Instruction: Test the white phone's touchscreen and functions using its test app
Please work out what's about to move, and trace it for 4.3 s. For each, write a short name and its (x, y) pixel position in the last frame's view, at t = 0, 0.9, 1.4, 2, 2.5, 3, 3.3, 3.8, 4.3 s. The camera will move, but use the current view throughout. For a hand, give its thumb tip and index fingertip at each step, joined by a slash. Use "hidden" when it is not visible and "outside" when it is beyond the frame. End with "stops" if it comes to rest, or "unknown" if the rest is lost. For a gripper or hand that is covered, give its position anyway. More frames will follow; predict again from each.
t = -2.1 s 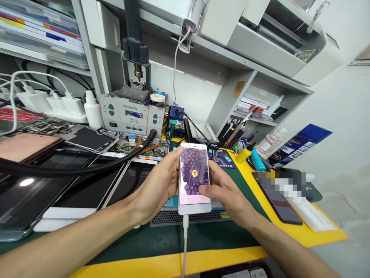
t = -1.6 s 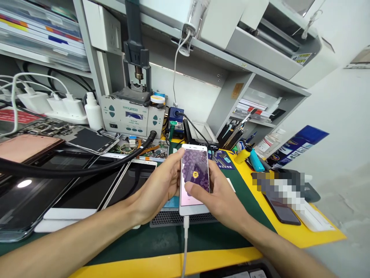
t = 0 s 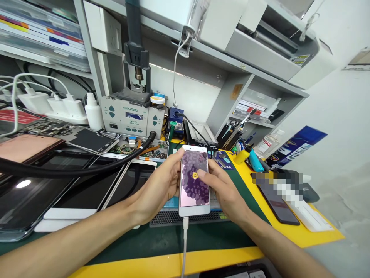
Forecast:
left hand: (186, 149)/(208, 157) (183, 147)/(202, 156) (182, 147)/(202, 158) (181, 146)/(201, 155) stops
right hand: (199, 170)/(193, 162) (212, 205)/(189, 164) (223, 189)/(211, 177) (219, 214)/(200, 209) (214, 213)/(197, 208) (217, 208)/(198, 202) (210, 214)/(192, 207) (214, 210)/(195, 205) (206, 213)/(189, 197)

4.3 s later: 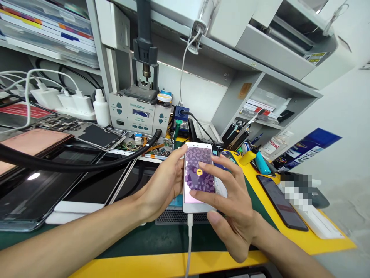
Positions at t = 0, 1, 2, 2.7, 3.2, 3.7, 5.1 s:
right hand: (214, 214)/(196, 196) (209, 207)/(198, 177) (212, 213)/(194, 192) (218, 214)/(200, 206) (218, 222)/(196, 212) (216, 218)/(196, 207) (220, 217)/(200, 203)

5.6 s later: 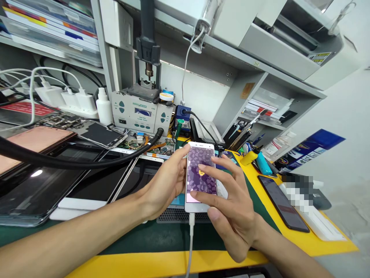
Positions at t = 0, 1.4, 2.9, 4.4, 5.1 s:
left hand: (192, 146)/(214, 156) (194, 146)/(212, 154) (196, 148)/(212, 159) (195, 148)/(207, 157) (196, 148)/(208, 156)
right hand: (217, 212)/(198, 199) (214, 204)/(201, 178) (229, 173)/(219, 153) stops

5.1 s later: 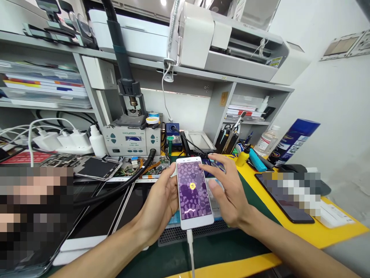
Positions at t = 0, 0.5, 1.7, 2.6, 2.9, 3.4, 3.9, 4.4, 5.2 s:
right hand: (214, 183)/(203, 167) (215, 184)/(202, 167) (221, 185)/(205, 173) (224, 194)/(208, 191) (222, 197)/(206, 194) (224, 198)/(208, 196) (224, 197)/(208, 196) (215, 216)/(198, 210) (214, 220)/(196, 214)

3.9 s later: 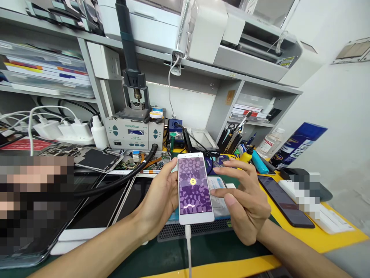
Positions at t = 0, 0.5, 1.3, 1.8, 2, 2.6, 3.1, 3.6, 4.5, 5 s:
white smartphone: (194, 188) (194, 188) (194, 187) (194, 188) (194, 188) (195, 189) (196, 190) (196, 191) (198, 195) (198, 194)
left hand: (180, 158)/(199, 166) (180, 158)/(199, 166) (179, 159)/(199, 166) (180, 159)/(197, 165) (180, 159)/(198, 165) (181, 159)/(199, 165) (182, 159)/(201, 165) (181, 159)/(201, 165) (187, 161)/(207, 167) (187, 163)/(209, 169)
right hand: (229, 197)/(212, 194) (219, 215)/(201, 208) (217, 219)/(199, 212) (213, 188)/(202, 169) (212, 184)/(203, 165) (214, 185)/(206, 165) (214, 180)/(207, 160) (213, 181)/(208, 160) (202, 185)/(193, 163) (210, 185)/(203, 165)

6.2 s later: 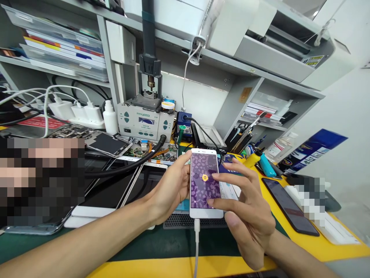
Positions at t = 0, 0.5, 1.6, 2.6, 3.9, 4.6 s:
right hand: (228, 216)/(211, 208) (235, 217)/(217, 211) (234, 212)/(215, 205) (237, 200)/(219, 197) (227, 204)/(209, 189) (219, 204)/(206, 177)

